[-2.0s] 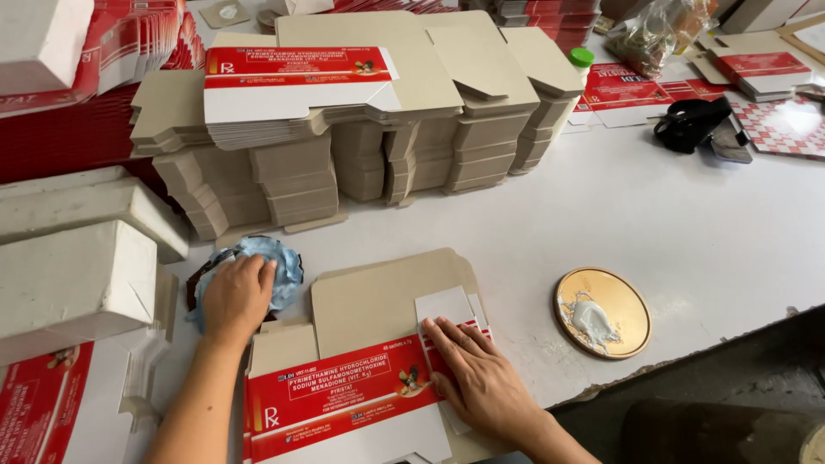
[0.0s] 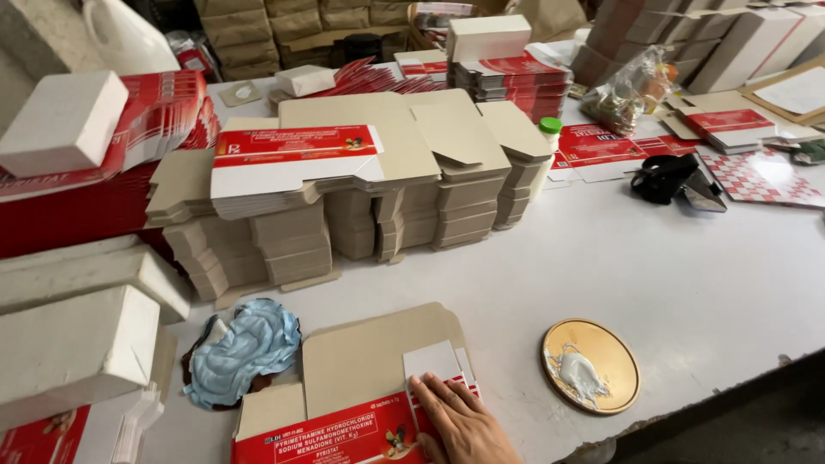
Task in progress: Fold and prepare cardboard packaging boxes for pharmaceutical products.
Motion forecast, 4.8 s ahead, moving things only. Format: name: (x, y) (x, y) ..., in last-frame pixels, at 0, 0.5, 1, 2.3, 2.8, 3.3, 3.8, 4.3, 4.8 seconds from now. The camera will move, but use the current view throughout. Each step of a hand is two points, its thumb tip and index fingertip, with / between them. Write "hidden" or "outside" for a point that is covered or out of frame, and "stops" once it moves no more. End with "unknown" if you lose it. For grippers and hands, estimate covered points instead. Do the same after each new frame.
right hand: (419, 431)/(420, 376) (421, 435)/(419, 380) (427, 433)/(431, 365) (432, 365)/(407, 310) (443, 365)/(410, 310) (522, 386)/(544, 324) outside outside outside

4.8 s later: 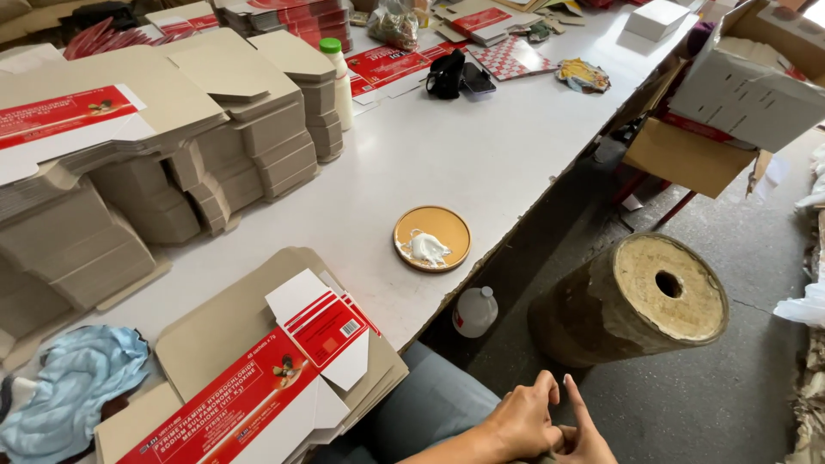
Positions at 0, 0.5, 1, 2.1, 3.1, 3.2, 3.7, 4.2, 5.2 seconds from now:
stack of folded red and white cartons: (258, 361) (258, 361) (258, 361) (258, 361) (258, 361) (258, 361) (232, 422) (240, 409) (275, 414)
left hand: (554, 432)/(552, 403) (558, 432)/(558, 399) (556, 441)/(563, 406) (563, 449)/(566, 414) (448, 433)/(441, 414) (380, 449)/(374, 431) (229, 456)/(182, 433) (260, 449)/(199, 426) unknown
right hand: (541, 447)/(569, 378) (575, 401)/(542, 387) (571, 396)/(558, 380) (561, 413)/(563, 392) unknown

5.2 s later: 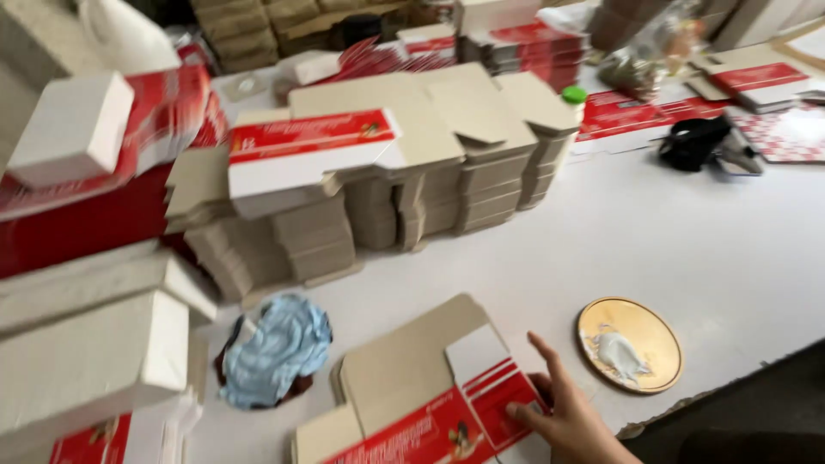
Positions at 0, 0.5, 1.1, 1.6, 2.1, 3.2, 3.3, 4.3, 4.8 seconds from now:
stack of folded red and white cartons: (419, 412) (412, 404) (434, 416) (452, 378) (456, 373) (403, 390) (405, 387) (398, 391) (399, 400)
right hand: (511, 400)/(531, 329) (506, 416)/(522, 333) (523, 397)/(545, 288) (519, 382)/(549, 292) (530, 368)/(535, 338) (461, 418)/(466, 330) (461, 433)/(467, 330) (468, 388)/(456, 341) (473, 391)/(460, 340)

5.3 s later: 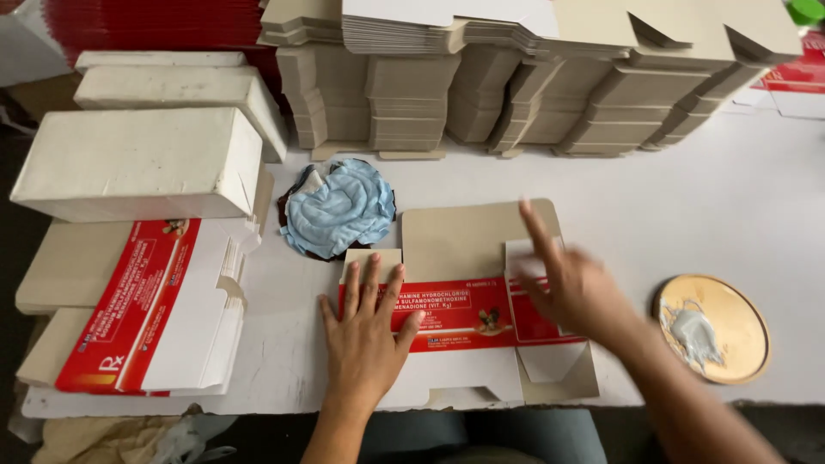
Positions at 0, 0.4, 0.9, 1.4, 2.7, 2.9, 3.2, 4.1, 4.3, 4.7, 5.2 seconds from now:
red and white flat carton blank: (528, 19) (504, 12) (474, 298) (481, 294) (486, 293) (480, 297) (486, 300) (474, 299) stops
left hand: (421, 313)/(398, 264) (408, 307)/(376, 257) (398, 300)/(384, 261) (430, 322)/(407, 273) (495, 285)/(479, 270) (495, 286)/(484, 267) (499, 286)/(489, 267) (491, 288)/(487, 271) stops
right hand: (520, 268)/(530, 198) (530, 68)/outside (528, 364)/(529, 315) (505, 362)/(528, 275) (674, 358)/(701, 328) (676, 360)/(697, 334) (558, 334)/(553, 293) (537, 330)/(507, 292) (555, 375)/(515, 332) (552, 374)/(517, 337) (541, 322)/(514, 287)

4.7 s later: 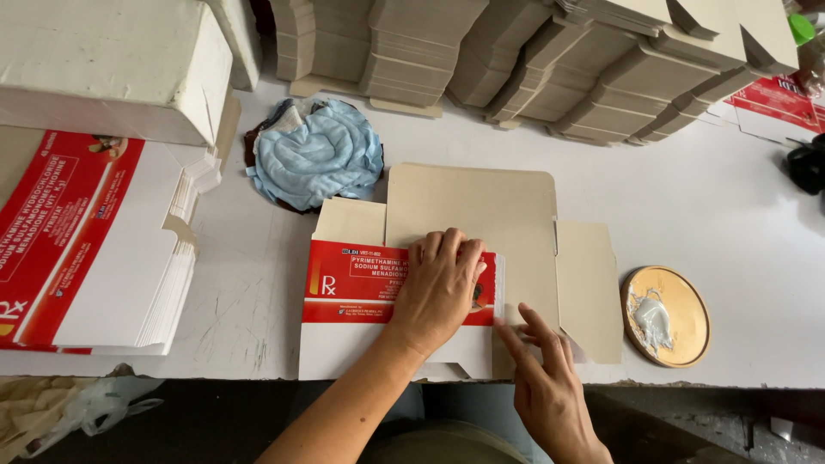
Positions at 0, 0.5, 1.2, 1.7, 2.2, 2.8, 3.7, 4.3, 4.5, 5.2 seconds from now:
red and white flat carton blank: (462, 277) (461, 279) (461, 281) (434, 274) (441, 275) (442, 282) hidden hidden hidden hidden
red and white flat carton blank: hidden hidden hidden hidden hidden outside (468, 263) stops
left hand: (482, 265)/(476, 250) (480, 266)/(477, 252) (482, 271)/(476, 243) (476, 263)/(471, 240) (488, 276)/(469, 252) (502, 323)/(491, 252) (396, 259)/(382, 208) (394, 259)/(378, 225) (403, 276)/(389, 243) (409, 286)/(385, 222)
right hand: (527, 361)/(498, 322) (525, 309)/(505, 271) (627, 325)/(660, 283) (504, 288)/(505, 242) (469, 335)/(515, 240) (534, 121)/(607, 12) (500, 307)/(516, 249) (486, 326)/(516, 254) (481, 340)/(517, 259) (480, 347)/(519, 261)

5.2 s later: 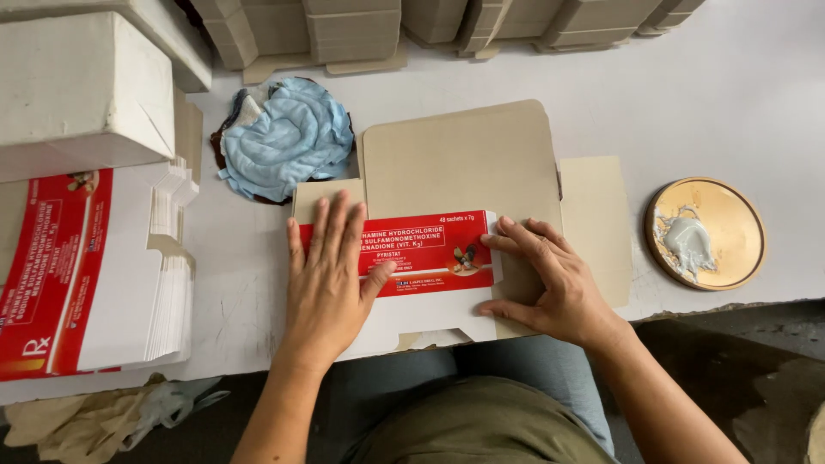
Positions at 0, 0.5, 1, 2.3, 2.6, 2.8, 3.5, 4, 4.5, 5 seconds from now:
left hand: (395, 264)/(358, 203) (402, 273)/(363, 208) (406, 296)/(375, 216) (470, 241)/(439, 224) (471, 241)/(440, 221) (474, 237)/(444, 217) (480, 222)/(460, 209) (480, 222)/(461, 210) (419, 254)/(375, 204) (330, 250)/(314, 221)
right hand: (480, 313)/(502, 218) (482, 314)/(503, 219) (479, 319)/(499, 220) (658, 276)/(705, 240) (664, 289)/(682, 254) (663, 286)/(679, 253) (585, 258)/(583, 224) (517, 259)/(519, 215) (494, 273)/(516, 206) (497, 267)/(517, 202)

